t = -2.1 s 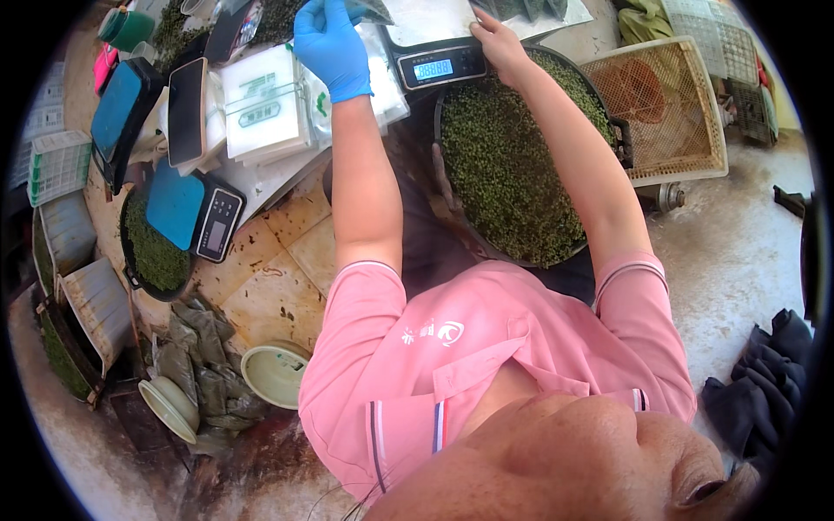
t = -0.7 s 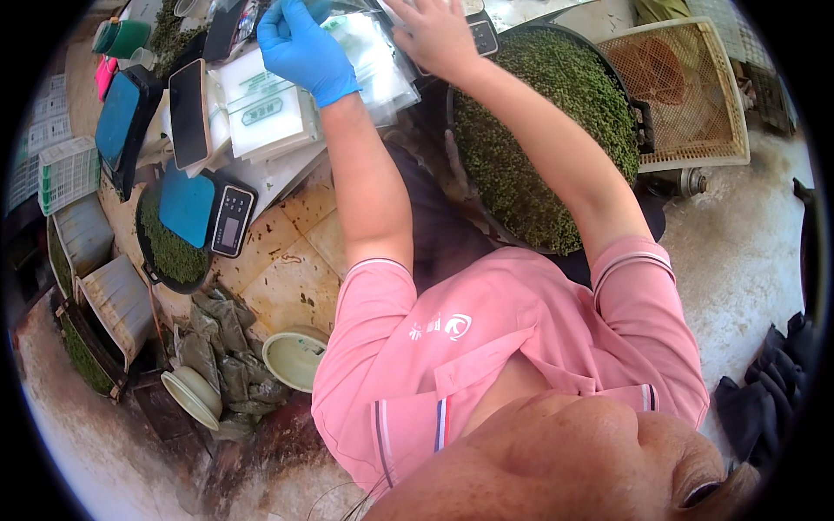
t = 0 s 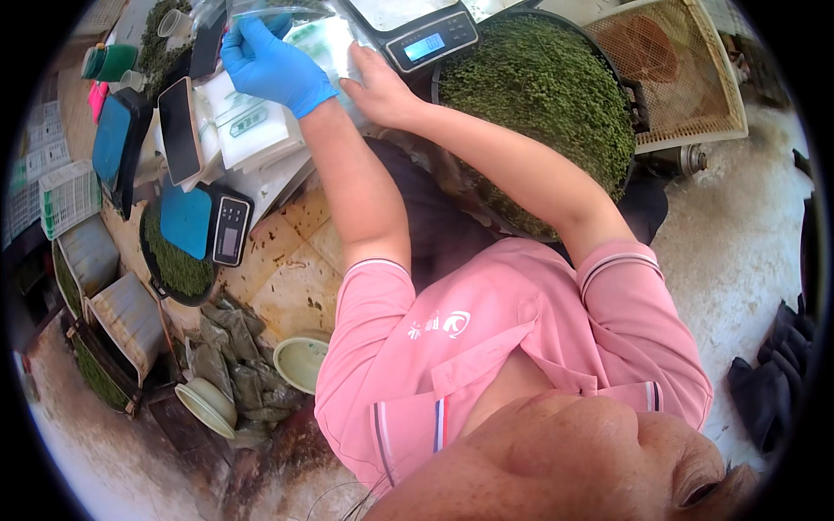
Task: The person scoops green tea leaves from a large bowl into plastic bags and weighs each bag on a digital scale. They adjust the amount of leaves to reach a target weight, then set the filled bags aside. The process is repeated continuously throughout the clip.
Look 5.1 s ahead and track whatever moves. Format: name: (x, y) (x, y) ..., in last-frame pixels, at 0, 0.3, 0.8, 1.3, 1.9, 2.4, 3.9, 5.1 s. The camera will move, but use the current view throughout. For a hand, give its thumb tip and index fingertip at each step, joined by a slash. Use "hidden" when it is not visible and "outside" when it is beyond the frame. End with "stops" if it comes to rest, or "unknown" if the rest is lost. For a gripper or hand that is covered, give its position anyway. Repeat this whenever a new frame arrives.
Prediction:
clear plastic bag of greens: (276, 13) (285, 1) outside (431, 2) stops
small green sprig: hidden hidden hidden hidden hidden hidden (633, 186) (573, 188)
left hand: (243, 21)/(247, 22) (256, 10)/(258, 11) outside (423, 90)/(423, 76) (382, 97)/(377, 83) (384, 113)/(381, 97) (401, 128)/(398, 113) (566, 196)/(564, 163)
right hand: (341, 82)/(355, 44) (354, 79)/(364, 42) (530, 180)/(523, 148) (564, 209)/(564, 191) (682, 173)/(683, 165) (680, 160)/(673, 154) (652, 187)/(652, 182) (582, 191)/(588, 180)

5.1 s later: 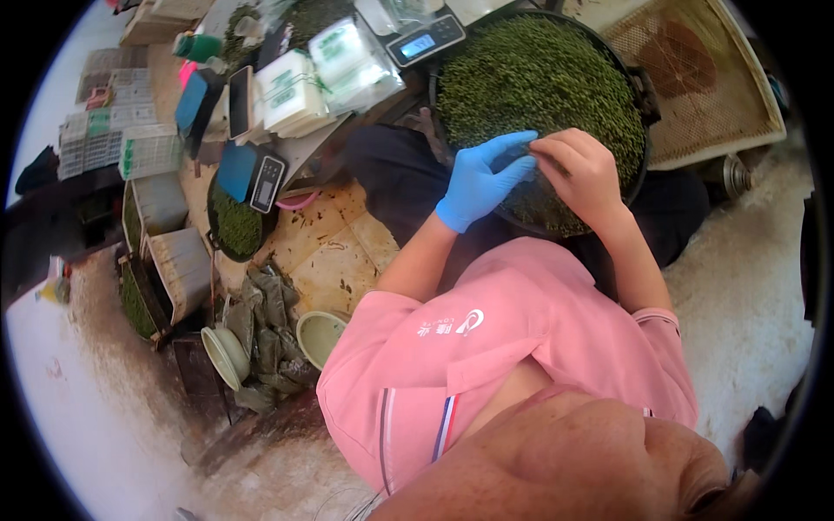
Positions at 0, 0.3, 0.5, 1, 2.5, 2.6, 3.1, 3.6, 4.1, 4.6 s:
clear plastic bag of greens: (407, 9) (407, 9) (407, 9) (407, 9) (407, 9) (407, 9) (407, 9) (412, 24) stops
small green sprig: (533, 151) (588, 64) (594, 50) (606, 67) hidden hidden hidden hidden hidden hidden
left hand: (529, 162)/(526, 129) (359, 29)/(354, 16) (313, 15)/(303, 9) (501, 74)/(478, 61) (511, 126)/(503, 120) (502, 125)/(496, 120) (460, 82)/(461, 82) (406, 33)/(410, 32) (415, 41)/(409, 29) (420, 38)/(412, 42)
right hand: (542, 152)/(541, 138) (597, 73)/(598, 60) (600, 55)/(600, 44) (612, 68)/(612, 60) outside outside (467, 21)/(467, 12) (424, 16)/(435, 15) (437, 14)/(443, 13) (474, 15)/(482, 14)

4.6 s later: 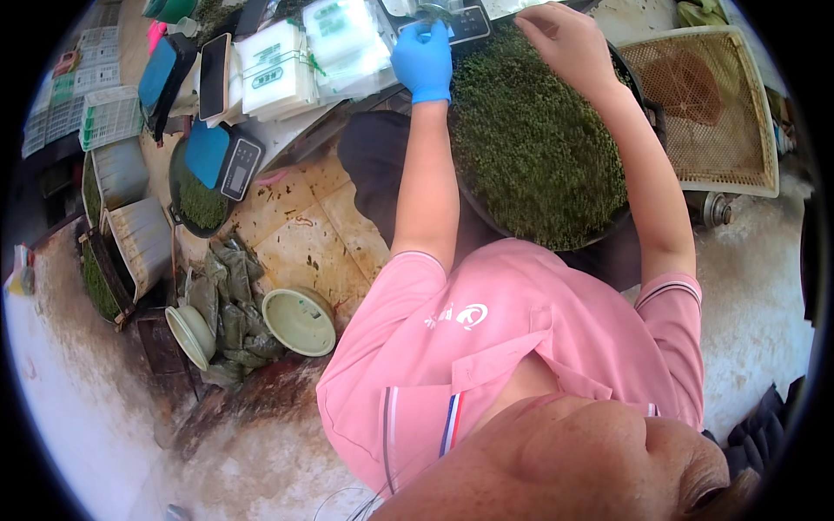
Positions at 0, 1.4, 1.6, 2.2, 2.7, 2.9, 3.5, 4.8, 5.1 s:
left hand: (439, 23)/(426, 24) (437, 41)/(425, 26) (431, 31)/(422, 19) (429, 35)/(425, 28) (428, 33)/(422, 33) (422, 25)/(422, 29) (459, 68)/(456, 70) (443, 56)/(438, 55) (457, 59)/(454, 57)
right hand: (522, 23)/(528, 23) (511, 68)/(509, 55) (467, 44)/(454, 20) (464, 20)/(443, 1) (461, 18)/(443, 3) (464, 17)/(445, 3) (495, 29)/(480, 19) (522, 48)/(519, 54) (523, 56)/(519, 65)

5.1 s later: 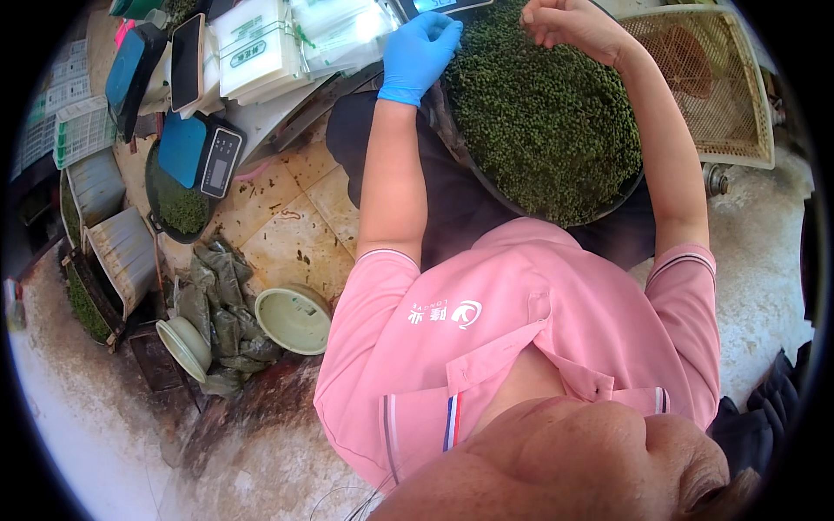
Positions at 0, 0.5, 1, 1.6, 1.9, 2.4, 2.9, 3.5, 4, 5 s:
clear plastic bag of greens: hidden hidden hidden hidden hidden outside (502, 90) (484, 79) (490, 84) (470, 88)
left hand: (455, 28)/(450, 27) (431, 12)/(429, 16) (427, 13)/(426, 15) (420, 9)/(421, 13) (422, 11)/(416, 8) (442, 14)/outside (490, 103)/(497, 87) (469, 107)/(487, 82) (472, 115)/(492, 85) (464, 134)/(474, 95)
right hand: (531, 23)/(526, 32) (463, 30)/(471, 32) (469, 24)/(472, 27) outside outside outside (521, 110)/(532, 105) (490, 91)/(495, 62) (487, 94)/(494, 70) (492, 97)/(495, 87)

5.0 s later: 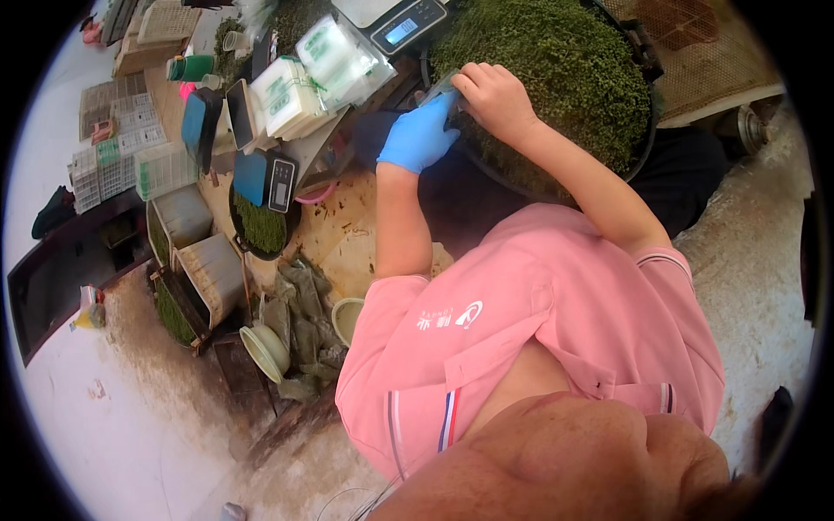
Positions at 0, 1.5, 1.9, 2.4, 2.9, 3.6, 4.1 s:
clear plastic bag of greens: (444, 91) (602, 50) (603, 42) hidden hidden hidden hidden
left hand: (454, 131)/(455, 97) outside (350, 3)/outside (384, 15)/(362, 5) (404, 72)/(379, 61) (376, 14)/(371, 17) (381, 12)/(374, 19)
right hand: (464, 93)/(460, 84) (610, 46)/(606, 34) (621, 46)/(617, 34) outside outside outside outside

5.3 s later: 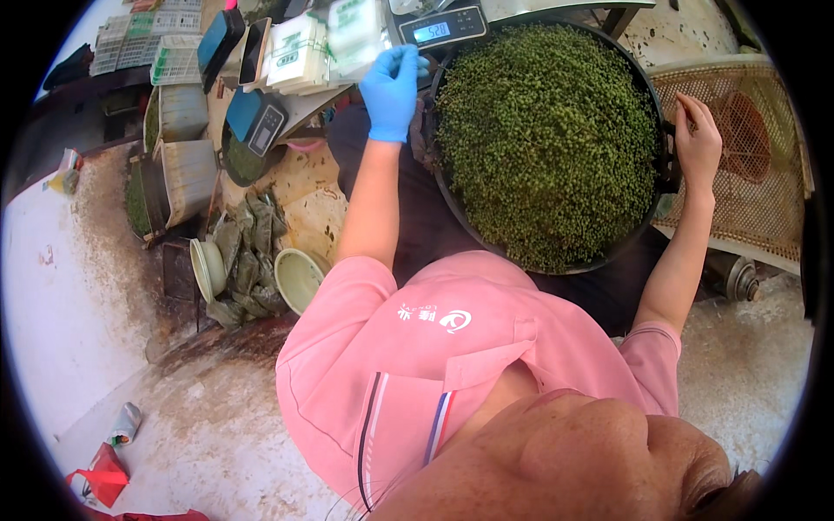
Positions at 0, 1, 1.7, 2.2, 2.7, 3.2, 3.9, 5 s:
clear plastic bag of greens: (430, 4) (637, 76) (720, 116) (683, 137) hidden hidden hidden hidden
left hand: (415, 52)/(415, 46) (604, 79)/(634, 78) outside (415, 15)/outside (365, 73)/(358, 61) (435, 38)/(414, 12) (435, 21)/(417, 13) (443, 30)/(421, 6)
right hand: (680, 104)/(679, 94) (608, 94)/(641, 51) (715, 117)/(719, 115) (686, 136)/(686, 133) (643, 108)/(638, 96) (707, 84)/(706, 77) (670, 93)/(671, 82) (665, 96)/(666, 84)

